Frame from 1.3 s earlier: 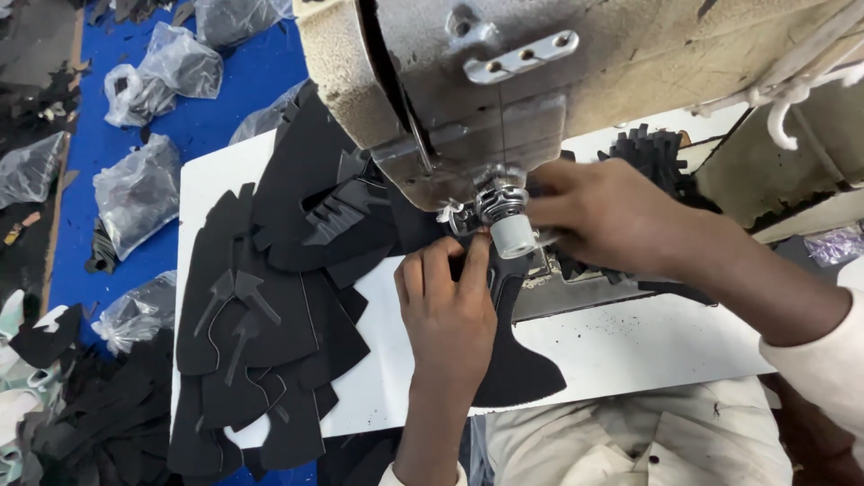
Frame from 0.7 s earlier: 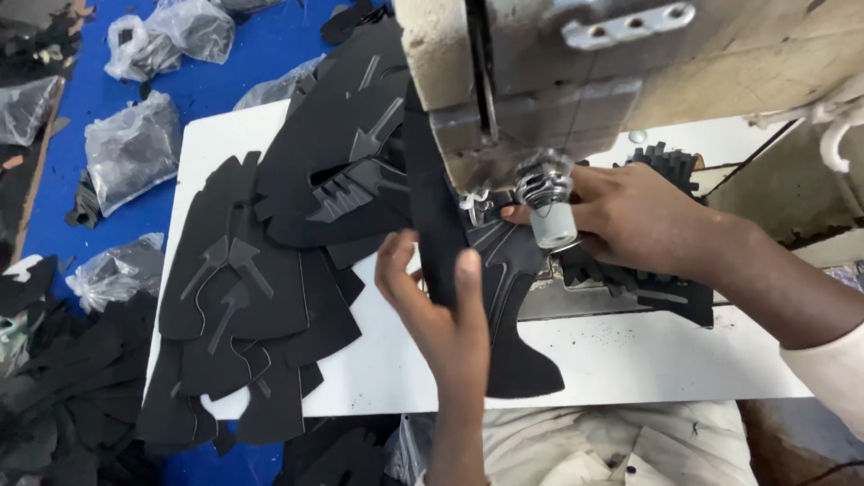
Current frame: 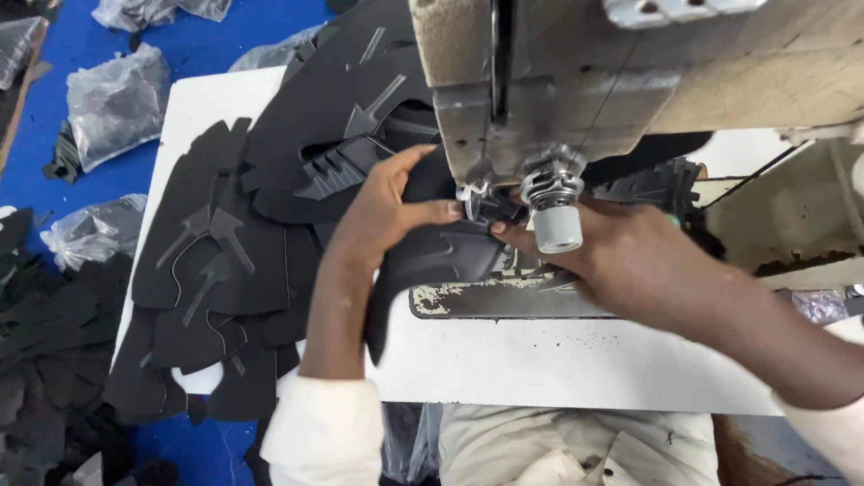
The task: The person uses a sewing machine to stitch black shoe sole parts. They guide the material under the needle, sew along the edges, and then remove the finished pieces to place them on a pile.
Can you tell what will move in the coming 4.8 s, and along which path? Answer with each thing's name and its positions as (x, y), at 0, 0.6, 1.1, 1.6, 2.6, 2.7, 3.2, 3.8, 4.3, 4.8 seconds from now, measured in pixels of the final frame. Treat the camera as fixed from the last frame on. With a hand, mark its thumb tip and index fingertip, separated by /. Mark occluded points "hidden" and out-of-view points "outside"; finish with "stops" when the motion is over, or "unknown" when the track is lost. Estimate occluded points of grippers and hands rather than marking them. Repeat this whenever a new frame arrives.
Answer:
black shoe upper with grey overlay: (483, 223) (506, 211) (548, 216) (525, 210) (473, 224) (474, 223) (475, 219) (467, 223) (470, 222) (482, 238)
small scissors with green handle: (567, 274) (555, 294) (598, 306) (602, 312) (581, 261) hidden hidden hidden (574, 258) (574, 292)
left hand: (453, 214)/(440, 152) (451, 193)/(461, 170) (472, 165)/(487, 139) (475, 153)/(487, 133) (460, 207)/(444, 170) (458, 210)/(442, 172) (462, 205)/(446, 168) (448, 184)/(433, 154) (466, 197)/(452, 162) (471, 224)/(453, 201)
right hand: (578, 279)/(489, 232) (553, 282)/(503, 220) (524, 295)/(490, 222) (514, 297)/(490, 229) (562, 261)/(526, 226) (564, 260)/(551, 246) (558, 266)/(554, 250) (554, 264)/(552, 248) (569, 265)/(552, 211) (544, 299)/(532, 236)

